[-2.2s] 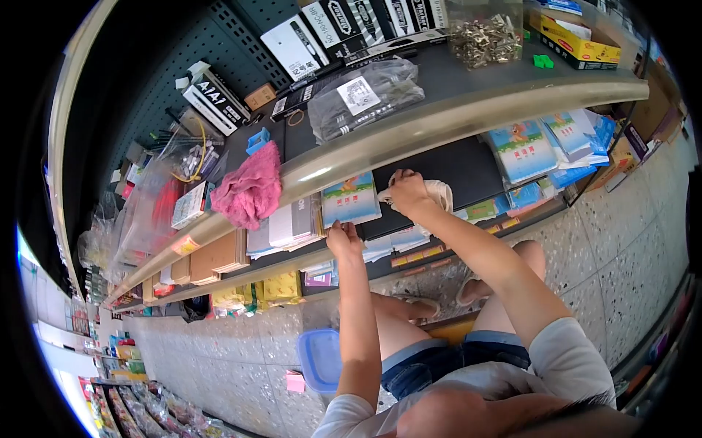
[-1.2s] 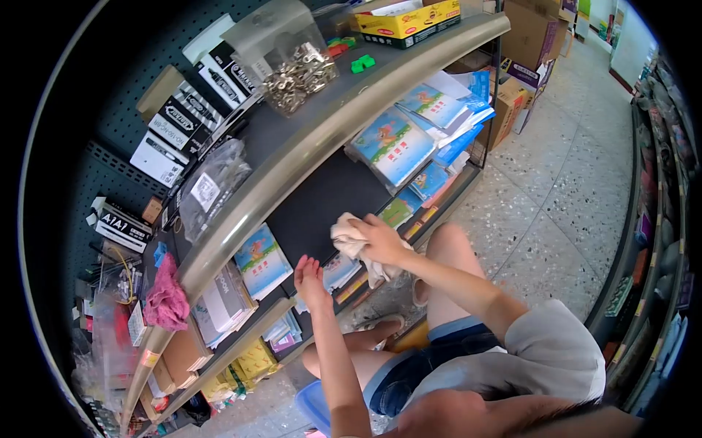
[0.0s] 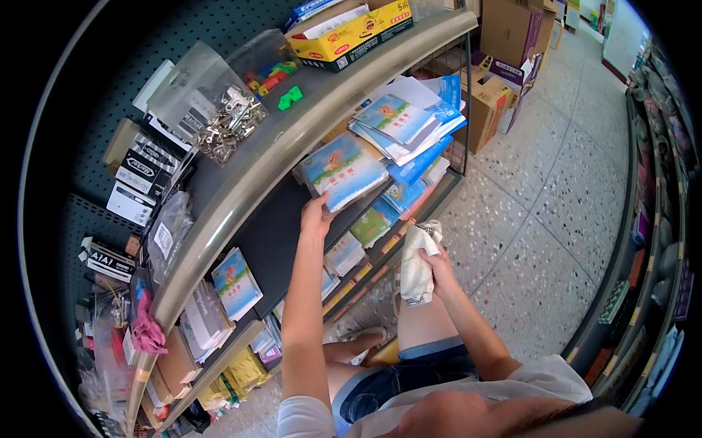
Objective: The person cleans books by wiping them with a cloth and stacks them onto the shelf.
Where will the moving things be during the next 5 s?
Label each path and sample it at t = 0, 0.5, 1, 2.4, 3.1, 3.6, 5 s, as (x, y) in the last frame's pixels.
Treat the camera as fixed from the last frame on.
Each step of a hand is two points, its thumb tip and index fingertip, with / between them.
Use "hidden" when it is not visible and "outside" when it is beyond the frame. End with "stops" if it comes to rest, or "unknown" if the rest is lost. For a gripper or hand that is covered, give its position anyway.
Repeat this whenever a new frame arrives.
beige cloth: (418, 262) (390, 263) (339, 230) (320, 187) (315, 197) (290, 292) (362, 238)
plastic-wrapped pack of blue exercise books: (343, 172) (294, 252) (286, 258) (277, 260) (279, 259) (284, 250) (285, 265)
left hand: (326, 192)/(330, 188) (287, 275)/(289, 270) (262, 282)/(276, 279) (311, 294)/(299, 282) (317, 289)/(299, 272) (298, 298)/(300, 296) (288, 300)/(291, 302)
right hand: (420, 250)/(422, 239) (388, 253)/(389, 239) (328, 222)/(332, 205) (287, 201)/(281, 188) (283, 211)/(280, 199) (285, 296)/(265, 283) (358, 234)/(345, 215)

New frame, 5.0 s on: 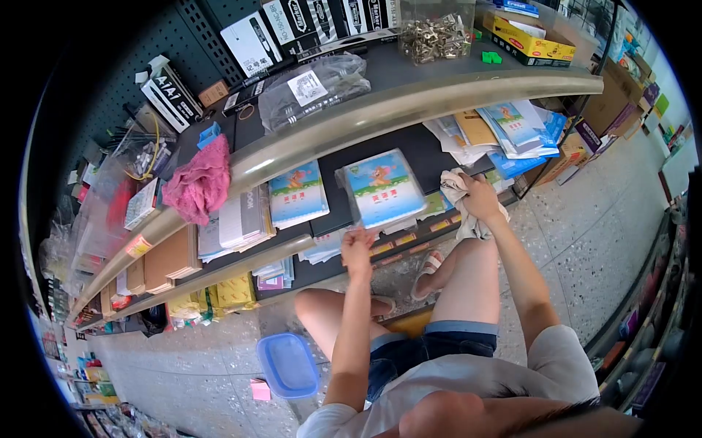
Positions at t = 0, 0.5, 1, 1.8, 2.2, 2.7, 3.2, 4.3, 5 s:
beige cloth: (464, 199) (387, 208) (396, 162) (442, 213) (455, 218) (430, 203) (372, 190) (431, 156) (447, 163)
plastic-wrapped pack of blue exercise books: (382, 191) (368, 190) (373, 200) (373, 197) (372, 167) (374, 201) stops
left hand: (359, 228)/(361, 231) (371, 233)/(376, 232) (372, 229)/(378, 234) (380, 231)/(381, 215) (366, 188)/(358, 186) (356, 217)/(360, 213) (361, 223)/(364, 228) (360, 221)/(362, 223) (361, 219)/(360, 233)
right hand: (463, 194)/(458, 173) (365, 222)/(345, 210) (358, 154)/(358, 143) (442, 208)/(433, 188) (458, 217)/(450, 194) (430, 202)/(427, 177) (354, 198)/(344, 192) (415, 151)/(413, 133) (442, 160)/(436, 141)

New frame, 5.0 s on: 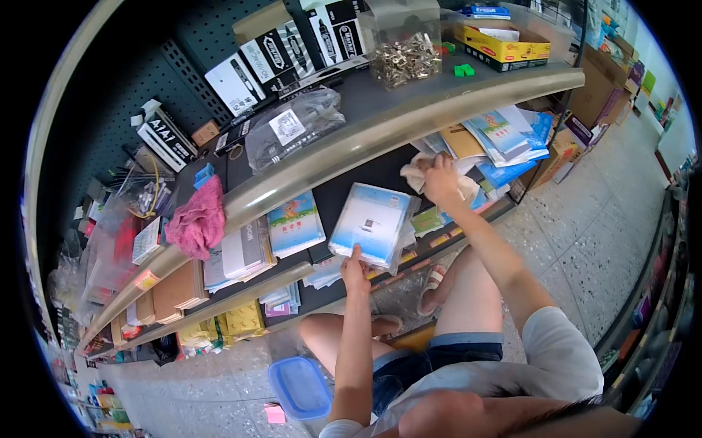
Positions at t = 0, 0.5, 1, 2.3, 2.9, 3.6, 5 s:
plastic-wrapped pack of blue exercise books: (373, 226) (373, 206) (433, 219) (371, 211) stops
left hand: (356, 244)/(356, 257) (373, 228)/(364, 235) (434, 259)/(433, 250) (284, 233)/(270, 234) (287, 234)/(273, 236) (287, 231)/(278, 237) (278, 233)/(270, 223)
right hand: (429, 178)/(422, 160) (397, 185)/(390, 198) (458, 230)/(449, 223) (317, 221)/(319, 208) (314, 225)/(317, 220) (305, 220)/(306, 213) (316, 219)/(314, 204)

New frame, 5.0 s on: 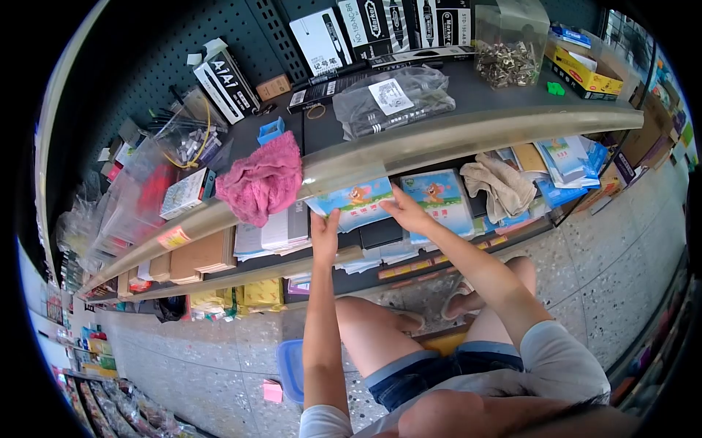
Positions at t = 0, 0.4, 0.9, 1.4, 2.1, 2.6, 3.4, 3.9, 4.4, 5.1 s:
plastic-wrapped pack of blue exercise books: (438, 203) (438, 203) (438, 203) (438, 203) (438, 203) (438, 203) (438, 203) (444, 241) (404, 236) (358, 229)
stack of loose blue exercise books: (354, 205) (351, 210) (352, 211) (351, 212) (404, 201) (446, 201) (444, 202) (442, 203) (399, 201) (348, 208)
left hand: (337, 210)/(328, 198) (335, 225)/(327, 211) (340, 227)/(322, 210) (344, 227)/(323, 210) (382, 206)/(377, 195) (422, 210)/(416, 201) (421, 210)/(395, 197) (419, 230)/(406, 235) (382, 230)/(377, 231) (335, 225)/(328, 234)
right hand: (380, 203)/(379, 186) (379, 214)/(381, 198) (377, 221)/(381, 191) (373, 216)/(377, 192) (424, 194)/(424, 187) (460, 207)/(461, 203) (458, 204)/(470, 196) (459, 218)/(466, 205) (425, 213)/(422, 205) (370, 212)/(369, 205)

